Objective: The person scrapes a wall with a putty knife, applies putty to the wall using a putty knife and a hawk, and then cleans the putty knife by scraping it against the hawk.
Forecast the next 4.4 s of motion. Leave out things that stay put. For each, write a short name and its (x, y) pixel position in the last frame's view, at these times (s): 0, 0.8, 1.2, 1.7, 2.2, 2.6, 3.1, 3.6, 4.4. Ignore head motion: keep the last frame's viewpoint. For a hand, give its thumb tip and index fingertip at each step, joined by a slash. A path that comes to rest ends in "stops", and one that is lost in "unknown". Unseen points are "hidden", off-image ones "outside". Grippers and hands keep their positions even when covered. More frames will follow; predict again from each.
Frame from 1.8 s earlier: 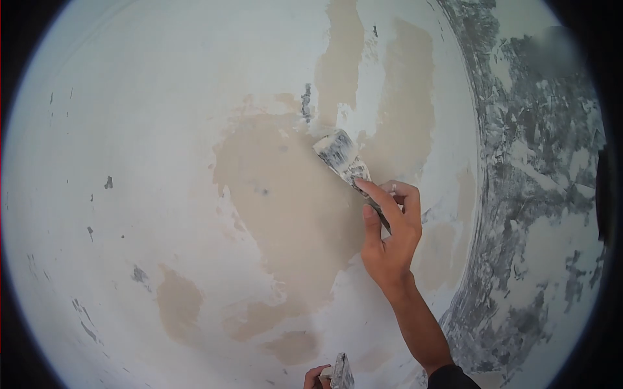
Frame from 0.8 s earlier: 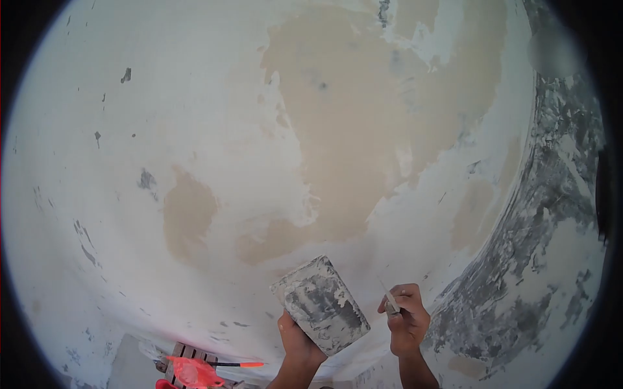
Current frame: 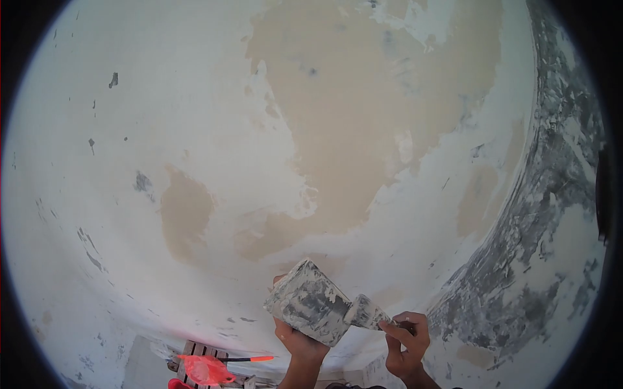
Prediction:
putty knife with black handle: (378, 318) (439, 126) (423, 84) (436, 110) (441, 129) (421, 79) (429, 99) (430, 100) (411, 79)
rectangular metal hawk: (309, 302) (320, 318) (317, 312) (324, 308) (328, 306) (337, 308) (339, 310) (339, 314) (346, 316)
left hand: (277, 302)/(293, 281) (291, 315)/(294, 298) (290, 309)/(297, 297) (297, 305)/(301, 289) (303, 305)/(307, 288) (309, 303)/(312, 287) (311, 306)/(312, 289) (312, 311)/(316, 294) (317, 311)/(319, 294)
right hand: (392, 332)/(384, 327) (458, 160)/(457, 142) (443, 112)/(442, 97) (446, 133)/(447, 116) (453, 154)/(455, 138) (440, 110)/(440, 92) (444, 130)/(448, 113) (445, 133)/(447, 114) (430, 113)/(431, 93)

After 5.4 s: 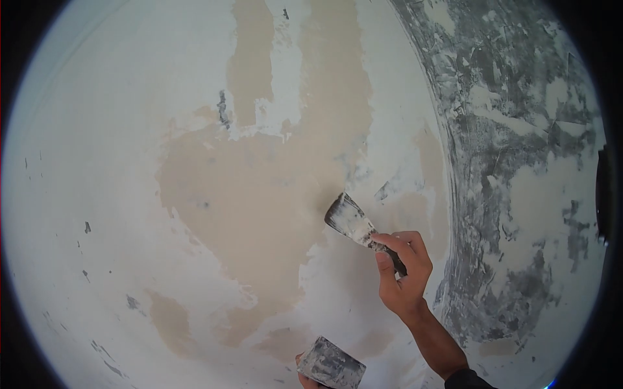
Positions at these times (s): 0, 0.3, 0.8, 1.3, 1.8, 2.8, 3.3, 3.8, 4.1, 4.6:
putty knife with black handle: (363, 232) (320, 200) (336, 220) (353, 220) (331, 221) (339, 233) (299, 378) outside outside (267, 381)
rectangular metal hawk: (332, 365) (340, 364) (333, 367) (330, 366) (330, 365) (318, 374) outside outside outside outside
left hand: (296, 368)/(309, 352) (305, 367)/(315, 350) (298, 371)/(309, 353) (296, 370)/(308, 353) (298, 373)/(306, 357) (298, 378)/(303, 368) outside/(261, 382) outside outside outside/(247, 385)
right hand: (380, 250)/(376, 237) (341, 221)/(337, 204) (352, 237)/(351, 223) (364, 236)/(362, 223) (353, 239)/(350, 225) (354, 250)/(354, 237) (311, 378)/(305, 372) outside outside (287, 374)/(285, 371)

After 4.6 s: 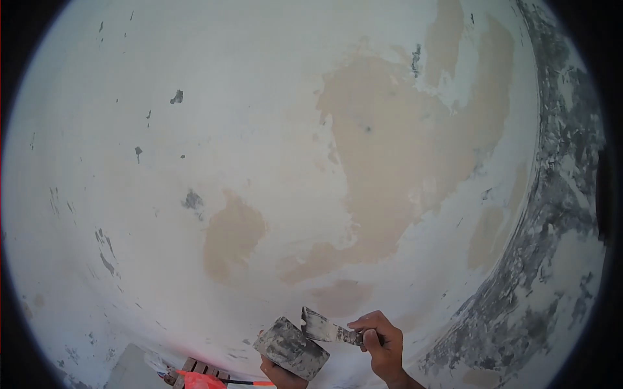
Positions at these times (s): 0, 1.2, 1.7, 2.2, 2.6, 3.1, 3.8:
putty knife with black handle: (332, 332) (392, 166) (399, 184) (392, 170) (382, 238) (358, 154) (355, 134)
rectangular metal hawk: (291, 348) (301, 341) (305, 341) (309, 343) (306, 344) (301, 352) (305, 349)
left hand: (262, 344)/(276, 330) (272, 337)/(287, 325) (275, 338)/(290, 326) (279, 342)/(293, 329) (277, 343)/(290, 330) (272, 350)/(286, 338) (276, 346)/(294, 335)
right hand: (363, 328)/(353, 325) (412, 184)/(410, 180) (420, 202)/(417, 197) (415, 190)/(412, 187) (392, 260)/(401, 241) (378, 175)/(387, 160) (376, 154)/(384, 141)

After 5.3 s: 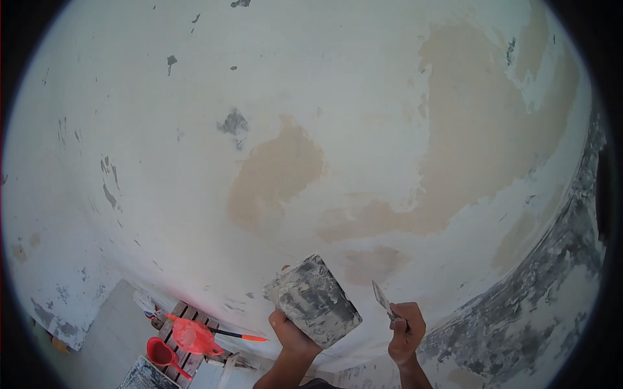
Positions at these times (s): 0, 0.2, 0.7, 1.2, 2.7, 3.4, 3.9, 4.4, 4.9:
putty knife with black handle: (387, 306) (373, 316) (435, 261) (463, 104) (470, 184) (298, 306) (276, 334) (310, 361) (470, 283)
rectangular metal hawk: (313, 301) (311, 298) (333, 309) (323, 303) (331, 313) hidden hidden hidden (349, 352)
left hand: (280, 301)/(301, 279) (279, 301)/(296, 276) (312, 299)/(316, 288) (290, 296)/(299, 276) (310, 299)/(322, 294) (311, 348)/(312, 344) (341, 358)/(344, 353) (331, 352)/(333, 347) (332, 345)/(332, 342)
right hand: (394, 318)/(389, 309) (388, 330)/(385, 320) (439, 280)/(445, 258) (487, 116)/(486, 113) (495, 201)/(492, 192) (351, 303)/(371, 289) (386, 314)/(402, 297) (382, 318)/(398, 295) (503, 268)/(506, 241)

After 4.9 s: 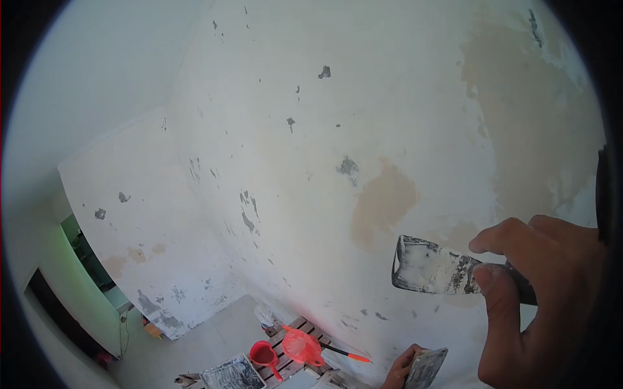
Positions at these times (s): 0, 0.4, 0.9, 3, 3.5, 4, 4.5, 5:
putty knife with black handle: (454, 272) (511, 154) (262, 131) hidden hidden (486, 357) (414, 373) (353, 370)
rectangular metal hawk: (425, 369) (417, 341) (361, 341) hidden hidden (403, 374) outside outside
left hand: (414, 359)/(415, 357) (412, 345)/(413, 342) (351, 339)/(353, 338) unknown
right hand: (487, 264)/(501, 242) (527, 212)/(532, 168) (287, 154)/(274, 133) unknown

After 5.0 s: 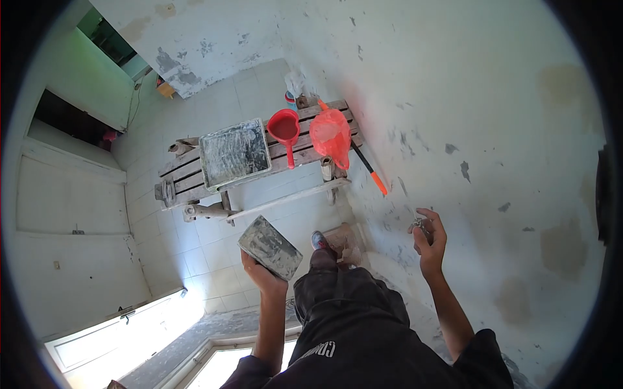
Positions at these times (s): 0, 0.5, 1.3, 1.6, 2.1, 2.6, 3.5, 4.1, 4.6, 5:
putty knife with black handle: (419, 224) (381, 243) (410, 239) (394, 221) (329, 151) (286, 175) (289, 176) (292, 195) (304, 190) (325, 184)
rectangular metal hawk: (271, 248) (284, 290) (302, 273) (294, 285) (286, 255) (263, 206) (270, 191) (278, 199) (267, 205) (261, 196)
left hand: (249, 246)/(254, 233) (276, 269)/(299, 275) (307, 257)/(319, 264) (296, 267)/(309, 276) (277, 246)/(288, 242) (253, 206)/(258, 198) (263, 194)/(268, 183) (269, 199)/(275, 189) (259, 206)/(262, 195) (254, 198)/(256, 189)
right hand: (416, 228)/(418, 213) (389, 254)/(391, 257) (419, 260)/(416, 265) (405, 242)/(404, 247) (330, 166)/(333, 168) (285, 184)/(288, 186) (289, 179)/(290, 176) (300, 190)/(292, 187) (307, 195)/(309, 194) (319, 195)/(322, 198)

